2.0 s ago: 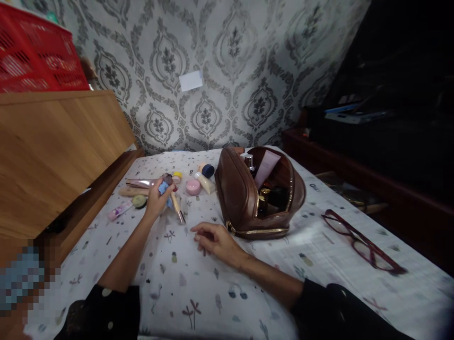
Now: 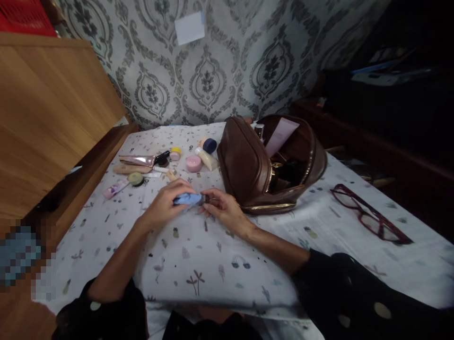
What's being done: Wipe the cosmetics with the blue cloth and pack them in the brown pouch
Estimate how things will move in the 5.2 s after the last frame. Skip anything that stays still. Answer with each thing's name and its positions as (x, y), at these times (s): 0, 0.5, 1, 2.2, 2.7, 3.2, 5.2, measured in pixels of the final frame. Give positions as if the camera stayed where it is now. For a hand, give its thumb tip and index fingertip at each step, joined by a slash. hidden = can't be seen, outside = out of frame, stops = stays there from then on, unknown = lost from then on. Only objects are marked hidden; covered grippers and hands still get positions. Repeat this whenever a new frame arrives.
blue cloth: (187, 199) (172, 201) (179, 202) (172, 208) (181, 208) (177, 206) (282, 225)
slim pink lip gloss: (204, 198) (195, 203) (197, 203) (194, 207) (197, 207) (189, 213) (311, 159)
left hand: (190, 200)/(195, 197) (176, 204)/(180, 204) (182, 206)/(190, 204) (177, 213)/(180, 212) (187, 210)/(191, 209) (184, 209)/(187, 207) (261, 228)/(293, 192)
right hand: (201, 206)/(200, 196) (199, 204)/(199, 201) (200, 209)/(197, 199) (197, 207)/(197, 204) (197, 212)/(195, 203) (195, 213)/(198, 209) (329, 153)/(321, 137)

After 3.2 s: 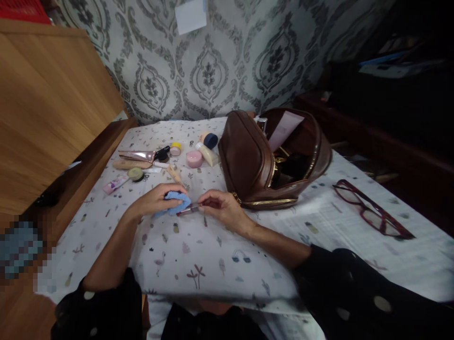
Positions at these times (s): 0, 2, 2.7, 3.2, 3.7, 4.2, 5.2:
blue cloth: (177, 201) (284, 220) (282, 218) (270, 209) (215, 190) (182, 178) hidden
slim pink lip gloss: (190, 208) (317, 153) (301, 167) (292, 175) stops
left hand: (185, 204)/(188, 202) (262, 223)/(296, 187) (256, 215)/(289, 193) (270, 214)/(283, 194) unknown
right hand: (196, 208)/(199, 204) (336, 146)/(328, 128) (298, 176)/(295, 186) (338, 197)/(322, 177) (314, 217)/(297, 194) (242, 234)/(237, 244) (199, 216)/(197, 216)

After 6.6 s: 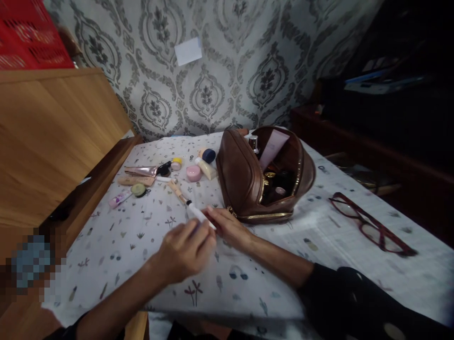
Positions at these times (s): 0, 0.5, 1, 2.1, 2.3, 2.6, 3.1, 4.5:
blue cloth: hidden (187, 213) (188, 217) (190, 216) (188, 217) (190, 222) (166, 209) (190, 228)
white tube with black cap: (200, 215) (216, 230) (206, 221) (200, 219) (198, 226) (198, 229) (197, 209) (209, 211)
left hand: (208, 235)/(209, 232) (193, 206)/(199, 201) (197, 209)/(196, 213) (202, 218)/(204, 207) (202, 222)/(204, 214) (204, 232)/(205, 224) (181, 208)/(182, 203) (207, 232)/(204, 223)
right hand: (204, 208)/(199, 221) (203, 215)/(198, 214) (197, 225)/(199, 218) (199, 218)/(205, 212) (205, 211)/(204, 210) (202, 218)/(200, 217) (214, 208)/(214, 208) (201, 219)/(210, 225)

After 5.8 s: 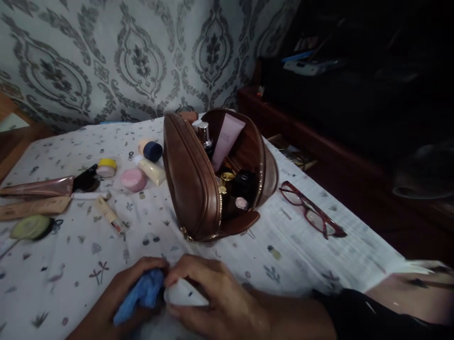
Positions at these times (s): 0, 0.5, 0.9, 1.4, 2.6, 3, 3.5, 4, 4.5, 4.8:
blue cloth: (140, 295) (139, 298) (140, 290) (214, 280) (203, 271) (202, 261) (195, 253) (189, 247) (166, 264) (105, 222)
white tube with black cap: (184, 294) (305, 209) (270, 206) (268, 210) (227, 205) (223, 200) stops
left hand: (153, 302)/(163, 267) (159, 298)/(169, 273) (155, 291)/(165, 264) (190, 277)/(230, 236) (184, 252)/(221, 221) (181, 241)/(222, 210) unknown
right hand: (168, 314)/(164, 291) (328, 258)/(303, 262) (311, 245)/(281, 221) (277, 219)/(275, 223) (254, 206)/(239, 201) (264, 215)/(242, 210) (255, 227)/(247, 230) (261, 227)/(242, 207) (234, 282)/(195, 286) (167, 289)/(150, 277)

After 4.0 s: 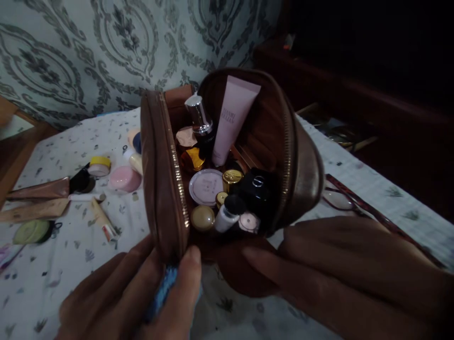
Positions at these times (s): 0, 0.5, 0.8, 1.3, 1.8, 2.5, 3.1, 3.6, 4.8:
blue cloth: (165, 291) (145, 298) (92, 231) (95, 224) (6, 244) (24, 263) (83, 296) (77, 300) (35, 290)
pink floral tube: (7, 256) (7, 256) (7, 256) (7, 256) (8, 244) (9, 219) (98, 244) (110, 311) (95, 270)
brown leather pouch: (228, 178) (216, 174) stops
left hand: (155, 297)/(183, 255) (133, 275)/(151, 247) (98, 231)/(98, 213) (103, 227)/(100, 215) (3, 246)/outside (2, 242)/(13, 241) (76, 270)/(83, 271) (77, 263)/(68, 274) (5, 257)/(51, 257)
right hand: (280, 266)/(246, 234) outside (143, 332)/(128, 310) (111, 268)/(99, 248) (120, 265)/(104, 260) (82, 279)/(86, 249) (76, 274)/(96, 241) (47, 331)/(99, 298) (105, 280)/(99, 260)

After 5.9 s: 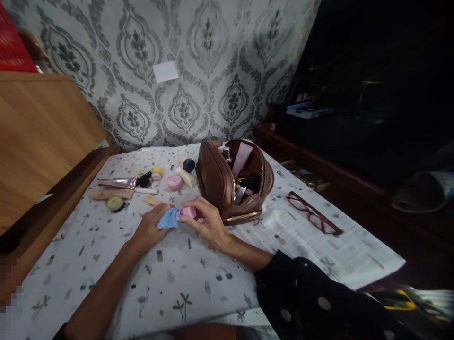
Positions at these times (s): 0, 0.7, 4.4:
blue cloth: (169, 219) (170, 219) (207, 199)
brown leather pouch: (234, 181) (234, 181) (241, 175)
left hand: (174, 217)/(175, 218) (183, 233)/(175, 200) (218, 206)/(232, 203)

